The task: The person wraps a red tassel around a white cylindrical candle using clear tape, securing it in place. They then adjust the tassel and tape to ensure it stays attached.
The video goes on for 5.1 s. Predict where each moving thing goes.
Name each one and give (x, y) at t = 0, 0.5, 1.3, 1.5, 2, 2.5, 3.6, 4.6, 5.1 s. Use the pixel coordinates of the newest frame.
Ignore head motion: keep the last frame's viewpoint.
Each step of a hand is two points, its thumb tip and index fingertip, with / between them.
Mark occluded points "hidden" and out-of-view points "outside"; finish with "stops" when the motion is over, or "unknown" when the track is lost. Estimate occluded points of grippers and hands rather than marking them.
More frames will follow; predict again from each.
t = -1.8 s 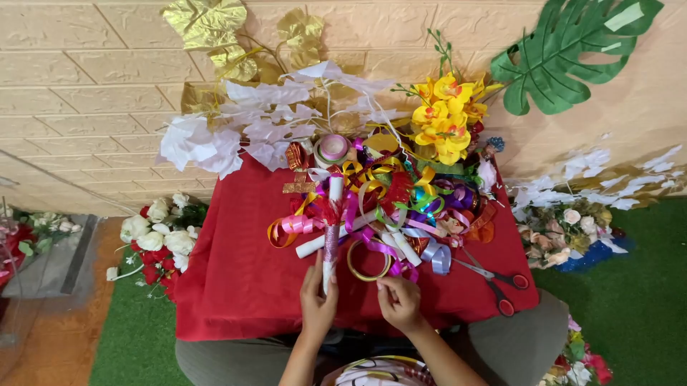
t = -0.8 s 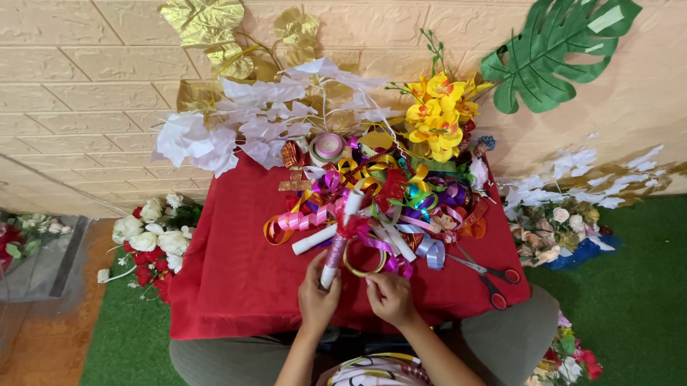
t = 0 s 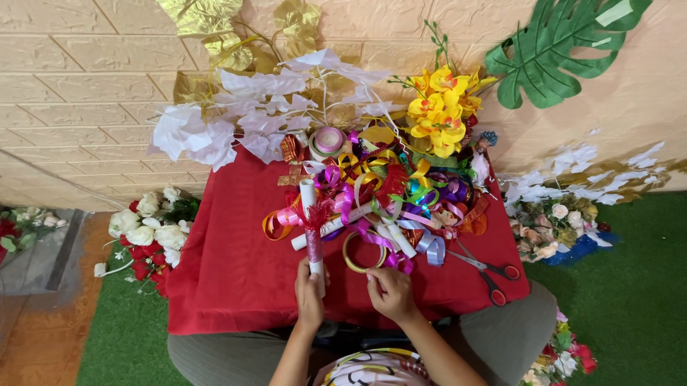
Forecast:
white candle with pink glitter band and red fringe: (312, 236) (304, 234) (312, 234) (319, 241) (327, 239) (329, 265) (316, 271) (317, 278) (321, 279)
left hand: (314, 273)/(322, 265) (322, 268)/(323, 253) (327, 270)/(318, 245) (330, 277)/(313, 248) (352, 281)/(354, 267) (328, 275)/(309, 254) (315, 270)/(322, 266) (319, 277)/(323, 259) (326, 280)/(323, 255)
right hand: (371, 274)/(367, 272) (370, 274)/(366, 272) (370, 275)/(366, 273) (366, 277)/(363, 269) (355, 298)/(357, 295) (365, 315)/(366, 306) (356, 324)/(356, 307) (370, 312)/(371, 296) (375, 307)/(376, 289)

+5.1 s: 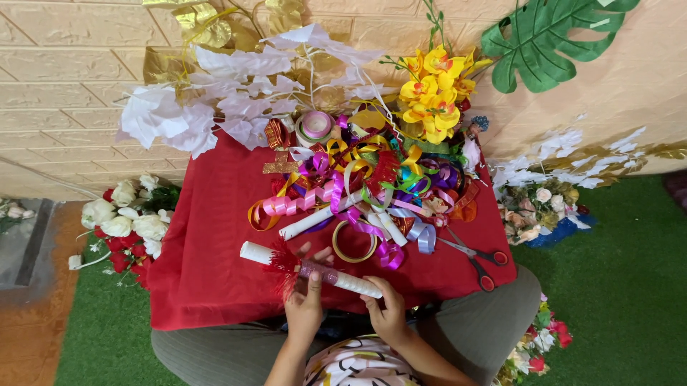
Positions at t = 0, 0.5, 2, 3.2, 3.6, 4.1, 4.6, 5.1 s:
left hand: (316, 273)/(312, 246) (328, 280)/(331, 268) (327, 284)/(330, 270) (323, 282)/(329, 277) (322, 282)/(301, 253) (309, 273)/(300, 254) (312, 273)/(303, 267) (294, 269)/(300, 256)
right hand: (366, 296)/(367, 278) (375, 295)/(377, 280) (362, 304)/(368, 288) (354, 312)/(362, 289) (355, 312)/(354, 297) (357, 315)/(366, 317) (350, 319)/(362, 318) (356, 308)/(347, 309)

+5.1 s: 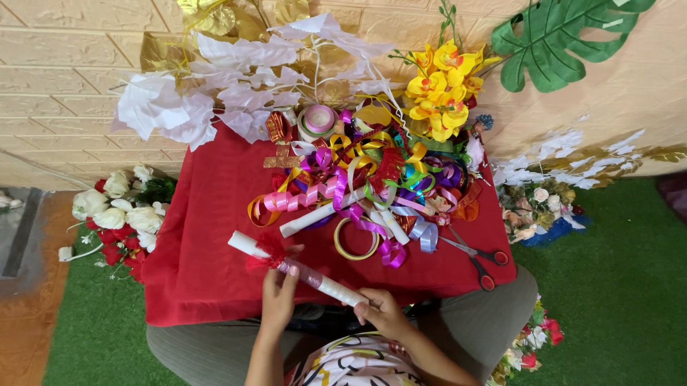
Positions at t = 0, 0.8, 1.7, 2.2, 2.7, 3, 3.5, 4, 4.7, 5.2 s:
white candle with pink glitter band and red fringe: (298, 270) (296, 249) (301, 248) (302, 262) (296, 270) (297, 270) (302, 268) (325, 271) (358, 275) (362, 276)
red tassel: (388, 166) (388, 166) (388, 166) (388, 166) (388, 166) (388, 166) (383, 164) (450, 290) (381, 265) (382, 268)
sheer orange ribbon: (466, 205) (466, 205) (464, 209) (465, 213) (457, 192) (460, 191) (466, 190) stops
left hand: (294, 266)/(301, 253) (278, 240)/(294, 239) (285, 241)/(300, 236) (292, 249)/(306, 250) (289, 250)/(305, 257) (293, 250)/(307, 260) (301, 250)/(310, 257) (335, 265)/(327, 275) (370, 282)/(342, 292) (372, 284)/(348, 291)
right hand: (356, 306)/(346, 306) (481, 203)/(473, 196) (460, 216)/(460, 216) (478, 212)/(481, 217) (464, 187)/(467, 187) (423, 177)/(421, 160) (379, 180)/(379, 175) (440, 261)/(432, 267) (383, 258)/(382, 245) (388, 264)/(391, 251)

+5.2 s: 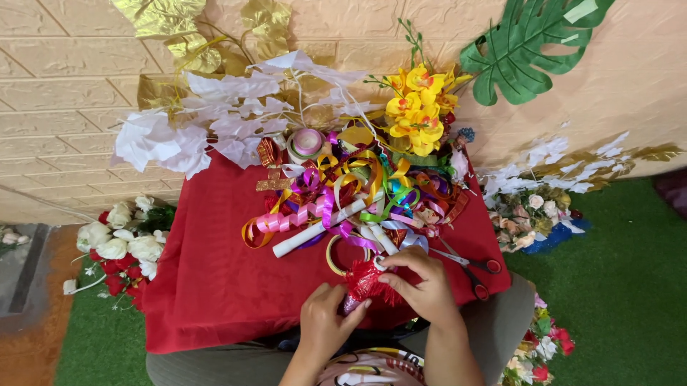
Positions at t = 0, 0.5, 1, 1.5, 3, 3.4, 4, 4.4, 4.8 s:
white candle with pink glitter band and red fringe: (356, 292) (358, 287) (350, 286) (340, 242) (343, 253) (346, 256) (350, 256) stops
red tassel: (372, 282) (369, 280) (355, 290) (342, 253) (342, 263) (333, 244) (345, 270) stops
left hand: (367, 300)/(344, 308) (362, 304)/(343, 262) (353, 301)/(342, 272) (331, 258)/(337, 240) (333, 258)/(339, 254) (337, 259)/(342, 255) (347, 262)/(349, 257) (349, 264)/(351, 257) (354, 274)/(355, 254)
right hand: (380, 278)/(382, 266) (380, 286)/(386, 276) (360, 286)/(364, 281) (341, 250)/(346, 248) (352, 254)/(358, 244) (355, 262)/(351, 243) (349, 275)/(351, 244) (353, 272)/(351, 242) (358, 264)/(354, 243)

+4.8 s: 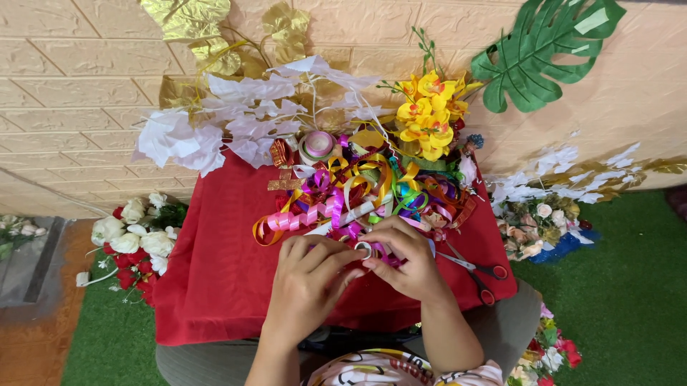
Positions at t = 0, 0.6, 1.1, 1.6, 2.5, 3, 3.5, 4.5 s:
white candle with pink glitter band and red fringe: (363, 252) (365, 252) (370, 253) (370, 253) (381, 250) (381, 245) (384, 241) (374, 250)
red tassel: (355, 263) (357, 265) (356, 258) (352, 253) (359, 250) (362, 248) (370, 252) (372, 266)
left hand: (362, 269)/(363, 249) (352, 261)/(358, 248) (345, 258)/(356, 247) (338, 255)/(337, 231) (371, 274)/(365, 271) (380, 270)/(376, 264) (380, 266)/(383, 254) (374, 257)/(372, 234)
right hand: (365, 259)/(361, 239) (367, 258)/(363, 240) (364, 260)/(364, 241) (367, 260)/(367, 241) (376, 252)/(379, 242) (378, 250)/(384, 241) (382, 247)/(380, 231) (378, 260)/(369, 233)

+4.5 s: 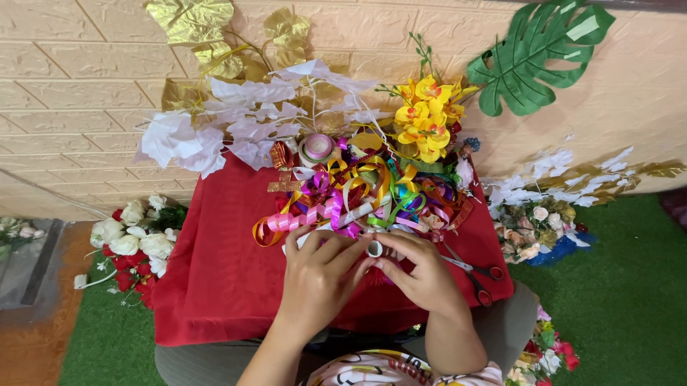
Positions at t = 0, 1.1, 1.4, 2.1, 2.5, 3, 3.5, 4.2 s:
white candle with pink glitter band and red fringe: (374, 250) (372, 249) (365, 248) (369, 247) (368, 248) (367, 254) (369, 261) (366, 265)
red tassel: (371, 266) (374, 272) (369, 265) (370, 266) (369, 266) (366, 270) (368, 281) (364, 286)
left hand: (373, 256)/(371, 234) (362, 260)/(370, 246) (354, 256)/(363, 245) (362, 254)/(366, 247) (361, 255)/(367, 246) (358, 262)/(365, 250) (358, 269)/(368, 261) (352, 270)/(364, 264)
right hand: (377, 260)/(369, 233) (378, 279)/(379, 265) (390, 272)/(390, 259) (375, 261)/(382, 251) (373, 260)/(383, 256) (371, 270)/(377, 265) (378, 273)/(383, 268) (374, 272)/(378, 270)

